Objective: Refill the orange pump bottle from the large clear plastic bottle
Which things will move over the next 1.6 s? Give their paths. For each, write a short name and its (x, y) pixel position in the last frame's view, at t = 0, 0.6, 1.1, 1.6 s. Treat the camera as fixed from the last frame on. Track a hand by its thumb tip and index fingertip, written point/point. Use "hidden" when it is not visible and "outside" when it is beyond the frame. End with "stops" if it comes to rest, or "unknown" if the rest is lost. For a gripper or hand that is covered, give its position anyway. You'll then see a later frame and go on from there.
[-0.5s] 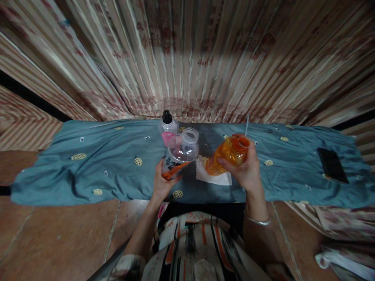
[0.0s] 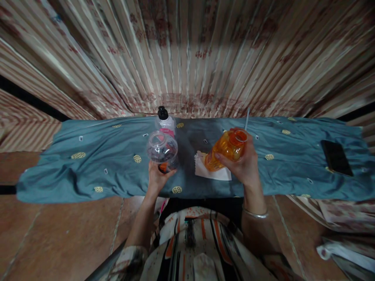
orange translucent bottle: (226, 150) (228, 149) (225, 148) (214, 150)
left hand: (168, 161)/(162, 156) (185, 185)/(181, 177) unknown
right hand: (213, 153)/(232, 130) (212, 154)/(231, 130) (210, 154)/(228, 126) (240, 161)/(257, 141)

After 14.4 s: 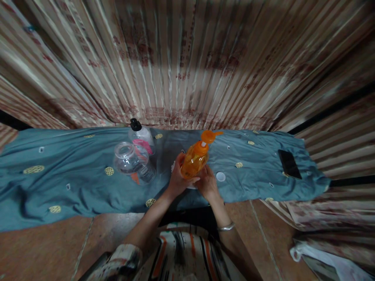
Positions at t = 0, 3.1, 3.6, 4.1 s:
white paper tissue: (190, 183) (201, 163) stops
right hand: (196, 179)/(196, 166) (185, 155)/(190, 154) (184, 156)/(187, 153) (184, 161)/(186, 160)

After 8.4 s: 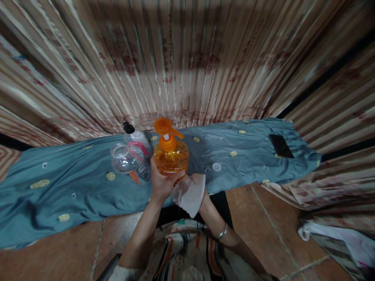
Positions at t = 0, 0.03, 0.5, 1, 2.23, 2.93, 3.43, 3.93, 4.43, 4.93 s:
orange translucent bottle: (171, 157) (170, 157) (162, 152) (201, 135) (231, 122) (229, 126) (231, 124) (230, 124) (228, 126) (228, 126)
orange pump head with tube: (165, 130) (163, 130) (156, 123) (205, 106) (249, 102) stops
white paper tissue: (191, 194) (193, 192) (185, 176) (194, 179) (194, 179) (194, 179) (194, 179) (194, 179) (194, 179) (188, 173)
left hand: (186, 170)/(162, 154) (185, 169)/(161, 154) (178, 164)/(151, 148) (203, 141)/(193, 133) (229, 131)/(224, 124) (224, 138)/(219, 131) (226, 136)/(222, 130) (225, 137)/(220, 130) (197, 161)/(189, 147) (184, 177)/(181, 169)
right hand: (191, 171)/(183, 179) (194, 169)/(184, 177) (178, 168)/(190, 151) unknown

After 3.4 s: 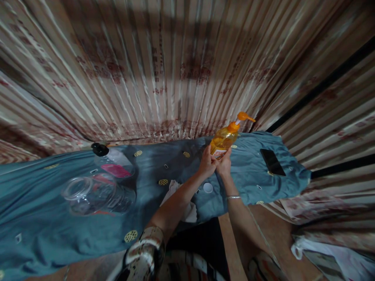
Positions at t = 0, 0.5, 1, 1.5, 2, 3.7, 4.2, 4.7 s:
white paper tissue: (180, 204) (180, 204) (180, 204) (175, 202) (150, 205) stops
small bottle with pink label and black cap: (114, 162) (114, 162) (114, 162) (114, 162) (114, 162) (170, 191) (162, 196) (174, 188)
left hand: (219, 153)/(214, 145) (217, 155)/(212, 146) (186, 185)/(178, 167) (172, 200)/(169, 190) (159, 200)/(154, 188) (176, 200)/(166, 183) unknown
right hand: (209, 154)/(227, 145) (209, 152)/(228, 144) (207, 171)/(223, 158) (184, 204)/(184, 199) (193, 187)/(199, 175) (169, 193)/(181, 180) (165, 184)/(174, 171) (166, 185)/(174, 167)

